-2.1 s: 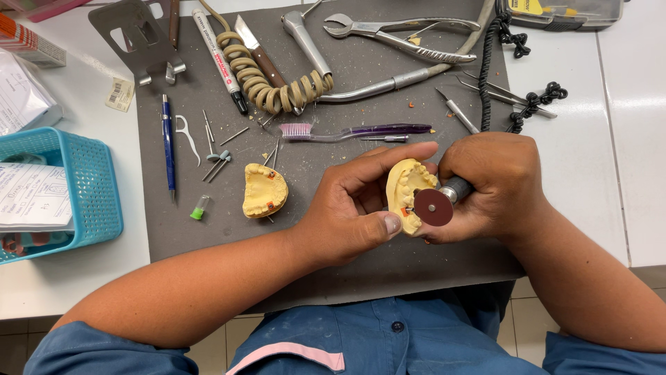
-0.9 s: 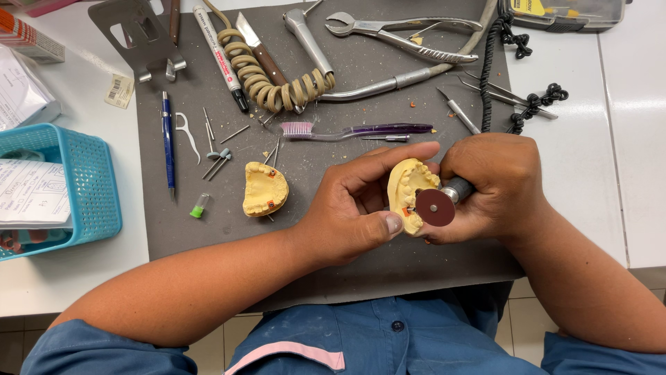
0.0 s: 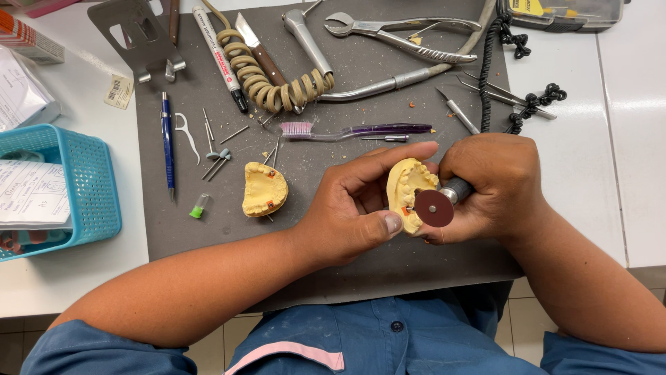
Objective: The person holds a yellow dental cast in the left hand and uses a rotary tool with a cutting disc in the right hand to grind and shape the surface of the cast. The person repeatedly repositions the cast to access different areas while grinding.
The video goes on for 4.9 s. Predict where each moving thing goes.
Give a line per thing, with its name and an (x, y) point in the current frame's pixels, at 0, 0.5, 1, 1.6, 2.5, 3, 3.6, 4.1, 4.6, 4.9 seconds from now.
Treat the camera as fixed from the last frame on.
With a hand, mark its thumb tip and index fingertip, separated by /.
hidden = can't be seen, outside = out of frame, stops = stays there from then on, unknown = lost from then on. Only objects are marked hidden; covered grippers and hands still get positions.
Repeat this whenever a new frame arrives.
yellow dental cast: (407, 194) (406, 193) (405, 194) (405, 194) (407, 196) (405, 194) (392, 181) (391, 183) (388, 188) (389, 190)
rotary tool with cutting disc: (452, 194) (451, 193) (451, 193) (451, 193) (449, 195) (449, 192) (466, 176) (467, 177) (468, 187) (461, 188)
left hand: (399, 220)/(424, 154) (398, 219)/(423, 153) (397, 219)/(422, 152) (397, 219)/(423, 152) (398, 222)/(426, 155) (395, 220)/(425, 155) (404, 205)/(386, 156) (405, 206)/(377, 161) (411, 221)/(373, 164) (409, 225)/(377, 167)
right hand: (407, 215)/(453, 185) (405, 218)/(452, 185) (406, 220)/(449, 182) (404, 216)/(448, 184) (405, 214)/(446, 184) (406, 216)/(449, 182) (418, 204)/(458, 174) (419, 204)/(459, 176) (424, 214)/(470, 181) (420, 216)/(467, 184)

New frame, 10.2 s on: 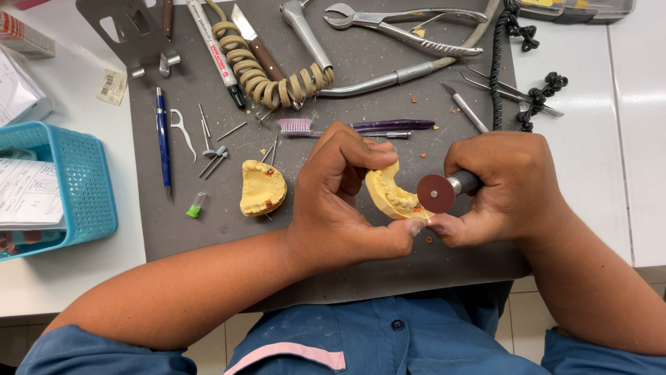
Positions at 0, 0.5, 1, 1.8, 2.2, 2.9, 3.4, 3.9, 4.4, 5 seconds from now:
yellow dental cast: (391, 195) (393, 192) (398, 191) (395, 189) (394, 189) (394, 190) (393, 190) (393, 190) (394, 191) (412, 182)
rotary tool with cutting disc: (456, 184) (459, 182) (464, 180) (465, 178) (461, 181) (461, 181) (460, 182) (459, 182) (459, 181) (480, 181)
left hand: (411, 223)/(384, 171) (413, 223)/(386, 170) (416, 222)/(393, 167) (413, 221)/(383, 169) (413, 223)/(384, 168) (413, 220)/(385, 169) (414, 220)/(385, 169) (413, 222)/(385, 170) (414, 221)/(386, 170) (412, 207)/(417, 145)
right hand: (422, 225)/(463, 183) (427, 219)/(467, 181) (430, 220)/(469, 181) (429, 214)/(471, 179) (429, 216)/(472, 181) (429, 217)/(467, 180) (429, 216)/(466, 180) (428, 217)/(465, 181) (429, 216)/(465, 180) (433, 226)/(476, 178)

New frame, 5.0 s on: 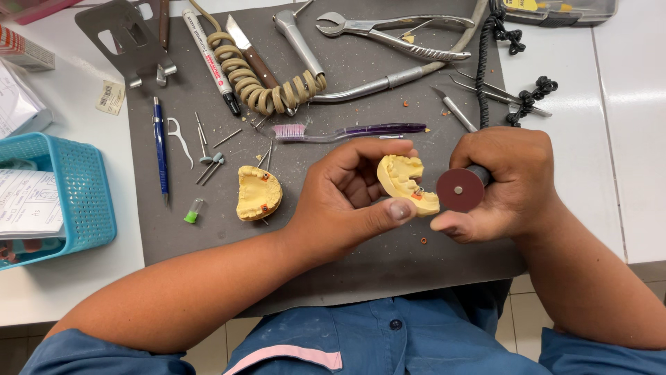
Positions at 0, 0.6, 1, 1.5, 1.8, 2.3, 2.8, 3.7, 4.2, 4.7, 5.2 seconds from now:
yellow dental cast: (404, 183) (414, 198) stops
left hand: (404, 208)/(409, 147) (401, 217)/(415, 163) stops
right hand: (426, 226)/(467, 179) (421, 243)/(464, 183) (422, 242)/(458, 184) (422, 239)/(460, 183) stops

